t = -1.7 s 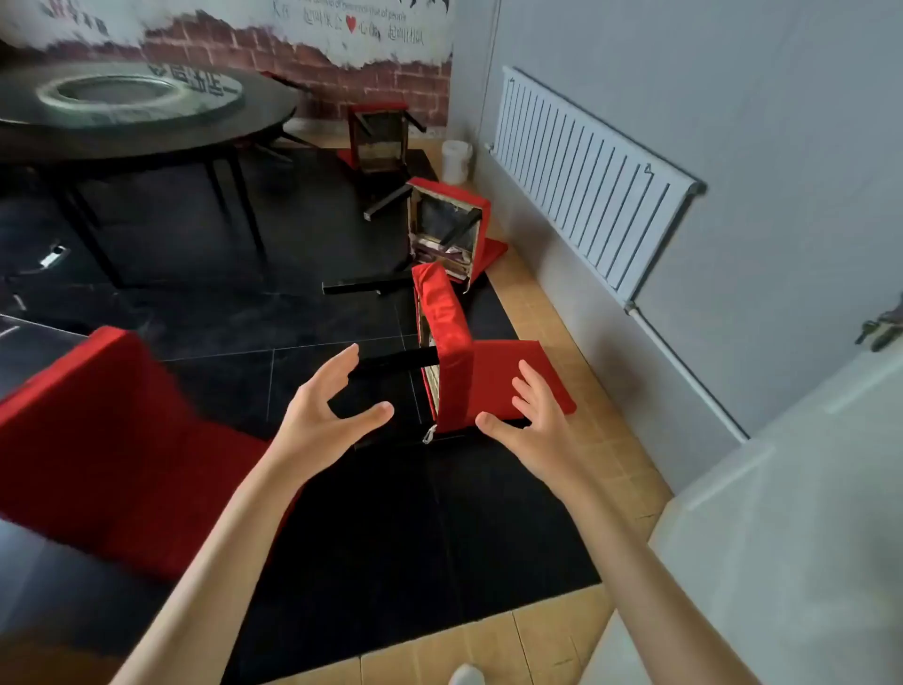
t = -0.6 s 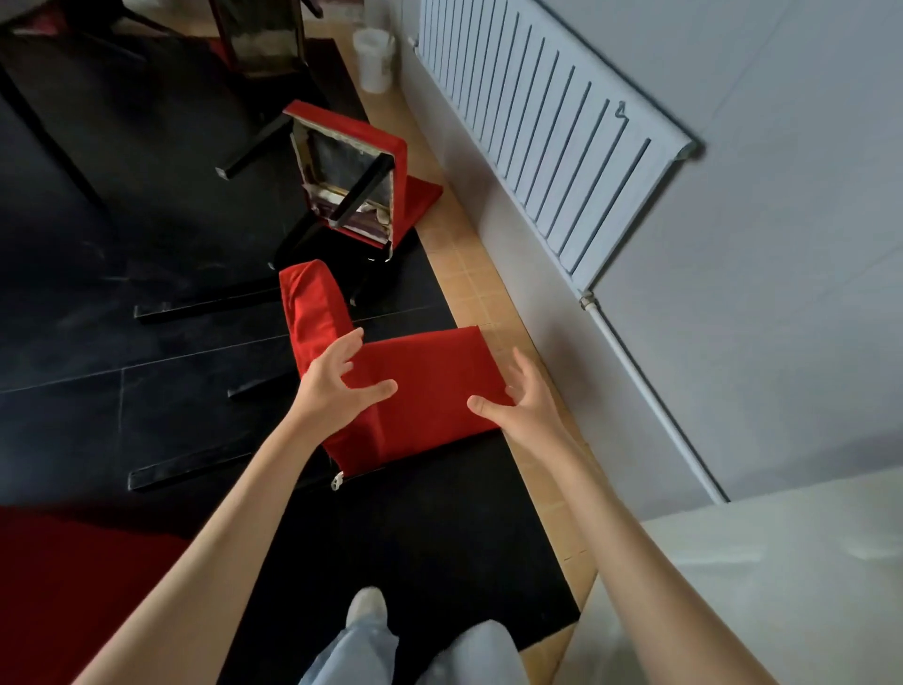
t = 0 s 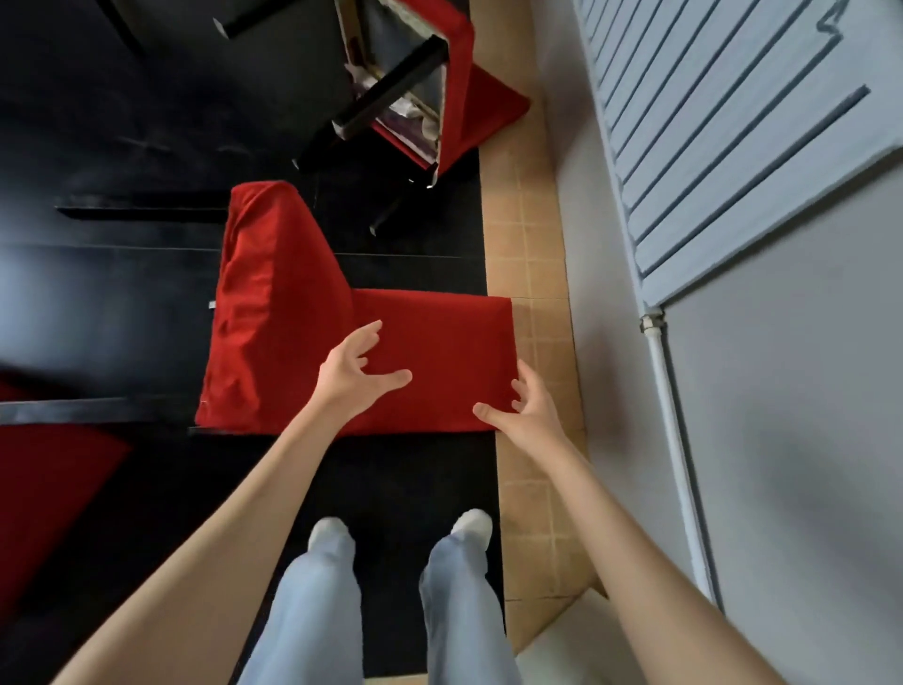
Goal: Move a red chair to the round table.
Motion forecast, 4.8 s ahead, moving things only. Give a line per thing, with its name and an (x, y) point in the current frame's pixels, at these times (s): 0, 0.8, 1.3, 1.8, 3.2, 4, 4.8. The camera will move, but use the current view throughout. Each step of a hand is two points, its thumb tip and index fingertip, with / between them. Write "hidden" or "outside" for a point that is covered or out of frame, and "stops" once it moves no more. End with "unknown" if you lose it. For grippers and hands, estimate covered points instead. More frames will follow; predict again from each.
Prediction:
red covered chair: (322, 332) (322, 332) (349, 359) (353, 358) (344, 361) (339, 317) (332, 262)
left hand: (411, 372)/(377, 319) (429, 429)/(386, 421) (423, 414)/(377, 432) (418, 405)/(376, 428) (412, 410)/(355, 431) (415, 350)/(353, 360) (417, 282)/(355, 281)
right hand: (468, 402)/(517, 357) (452, 420)/(483, 413) (458, 410)/(491, 429) (455, 411)/(485, 422) (449, 414)/(494, 441) (458, 364)/(508, 385) (461, 297)/(513, 311)

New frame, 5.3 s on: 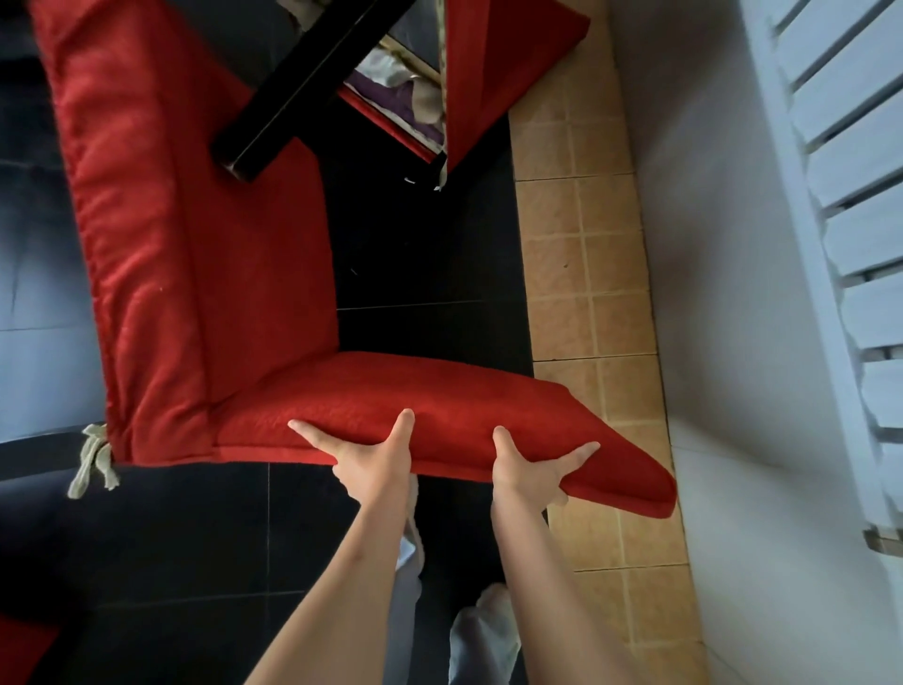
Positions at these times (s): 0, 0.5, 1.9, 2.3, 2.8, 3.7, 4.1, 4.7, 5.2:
red covered chair: (268, 360) (275, 305) (326, 301) (342, 309) (312, 309) (177, 301) (33, 300) outside outside
left hand: (409, 408)/(288, 424) (409, 350)/(296, 354) (549, 417)/(524, 343) (535, 423)/(535, 337) (524, 420)/(525, 344) (465, 438)/(483, 337) (385, 464)/(422, 335) (189, 510)/(259, 330) outside
right hand: (494, 426)/(596, 444) (494, 369)/(592, 382) (606, 451)/(624, 367) (604, 437)/(613, 364) (602, 435)/(609, 375) (566, 455)/(584, 379) (497, 491)/(533, 395) (268, 587)/(371, 424) unknown

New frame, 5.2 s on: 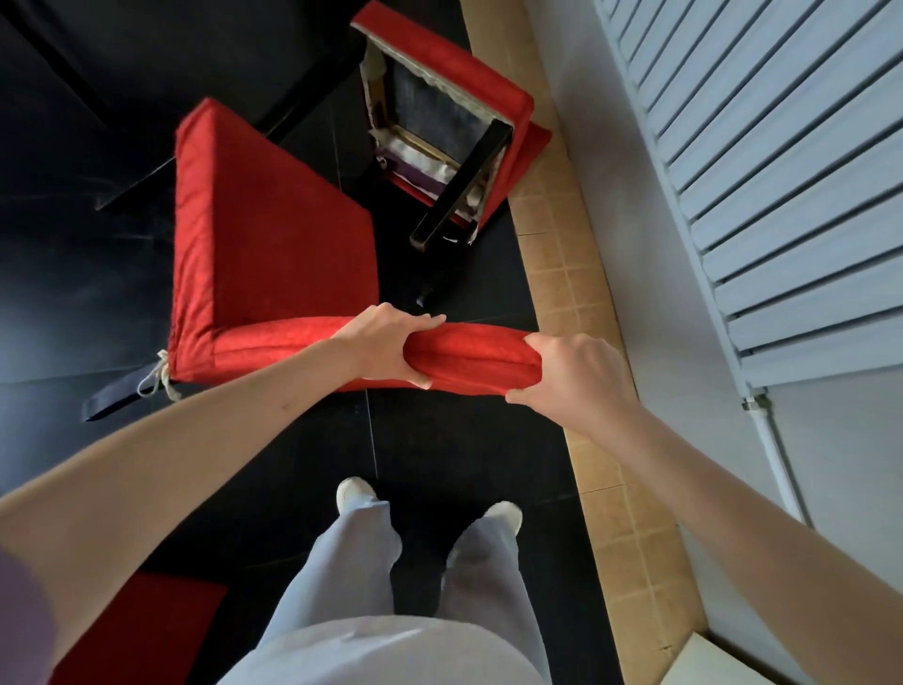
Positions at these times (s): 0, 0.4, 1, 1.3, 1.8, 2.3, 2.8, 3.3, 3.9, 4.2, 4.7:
red covered chair: (289, 304) (279, 299) (267, 294) (267, 297) (239, 283) (228, 276) (224, 274) (202, 292) (156, 297) (143, 302) (139, 304)
left hand: (429, 385)/(441, 309) (387, 387)/(401, 306) (308, 390)/(317, 317) (273, 397)/(287, 320) (159, 406)/(177, 318) (59, 410)/(71, 295) outside outside outside outside outside
right hand: (494, 382)/(522, 336) (449, 385)/(483, 335) (347, 401)/(405, 296) (290, 409)/(379, 326) (82, 431)/(222, 313) (81, 434)/(180, 294) (53, 439)/(104, 288) (174, 457)/(142, 292) (90, 431)/(36, 286) outside outside

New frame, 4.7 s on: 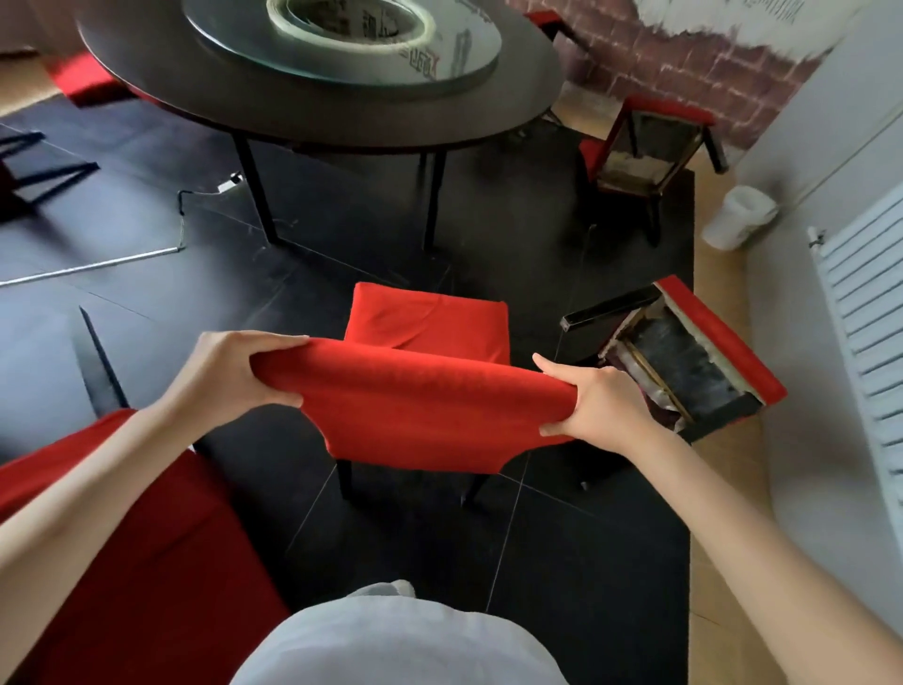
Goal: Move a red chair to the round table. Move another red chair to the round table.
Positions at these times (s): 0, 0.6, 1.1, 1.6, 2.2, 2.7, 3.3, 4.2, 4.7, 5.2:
red covered chair: (420, 381) (445, 397) (474, 417) (475, 419) (479, 415) (479, 415) (479, 415) (479, 415) (479, 415) hidden
left hand: (301, 408)/(311, 332) (411, 473)/(402, 399) (552, 538)/(526, 469) (564, 543)/(534, 475) (561, 573)/(489, 470) outside/(182, 607) outside outside (248, 628)/(227, 663) (293, 584)/(289, 614)
right hand: (535, 428)/(533, 351) (629, 440)/(609, 368) (718, 449)/(685, 377) (719, 447)/(690, 379) (690, 476)/(635, 388) (427, 549)/(353, 456) (145, 655)/(58, 600) (161, 601)/(135, 559) (232, 588)/(210, 555) (249, 573)/(226, 544)

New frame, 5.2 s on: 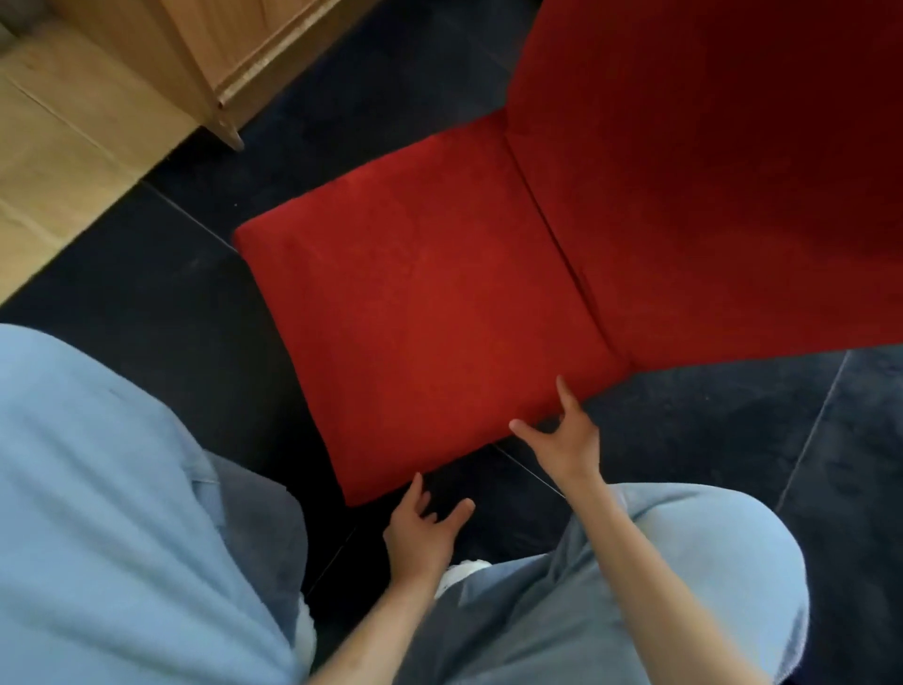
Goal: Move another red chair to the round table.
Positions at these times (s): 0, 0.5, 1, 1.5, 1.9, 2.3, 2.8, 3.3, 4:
red covered chair: (571, 247) (571, 247) (531, 269) (538, 265) (533, 268) (533, 267) (538, 264) (526, 254) (556, 230)
left hand: (471, 506)/(418, 477) (406, 482)/(335, 510) (393, 448)/(333, 439) (392, 441)/(326, 420) (394, 442)/(323, 420) (394, 443)/(325, 417) (391, 441)/(328, 415) (374, 429)/(308, 400) (373, 427)/(306, 400)
right hand: (509, 422)/(561, 376) (458, 419)/(547, 399) (418, 423)/(521, 421) (440, 409)/(544, 410) (450, 399)/(553, 413) (452, 397)/(553, 410) (450, 390)/(557, 403) (440, 376)/(552, 386) (452, 363)/(572, 368)

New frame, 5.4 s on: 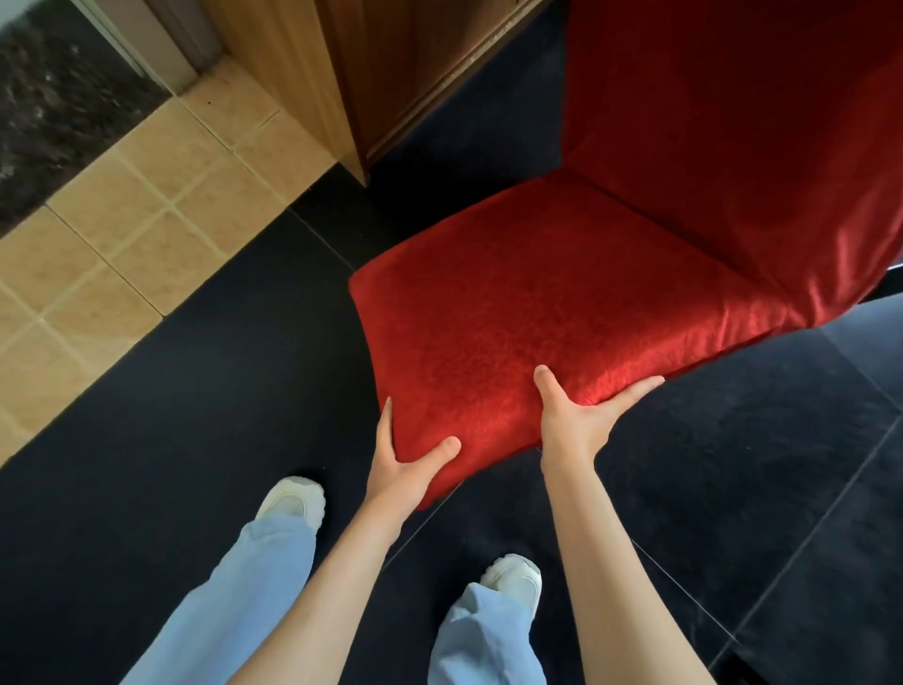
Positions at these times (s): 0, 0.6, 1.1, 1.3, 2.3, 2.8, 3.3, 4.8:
red covered chair: (663, 247) (642, 285) (640, 305) (645, 302) (647, 276) (656, 264) (644, 298) (667, 394)
left hand: (458, 438)/(392, 391) (428, 515)/(370, 457) (437, 547)/(365, 488) (444, 565)/(365, 490) (481, 495)/(377, 567) (503, 449)/(397, 526) (493, 462)/(396, 533) (528, 611)/outside
right hand: (534, 364)/(657, 369) (510, 420)/(639, 419) (506, 443)/(643, 446) (508, 439)/(652, 444) (574, 416)/(722, 398) (598, 424)/(725, 371) (600, 377)/(744, 365) (628, 499)/(777, 456)

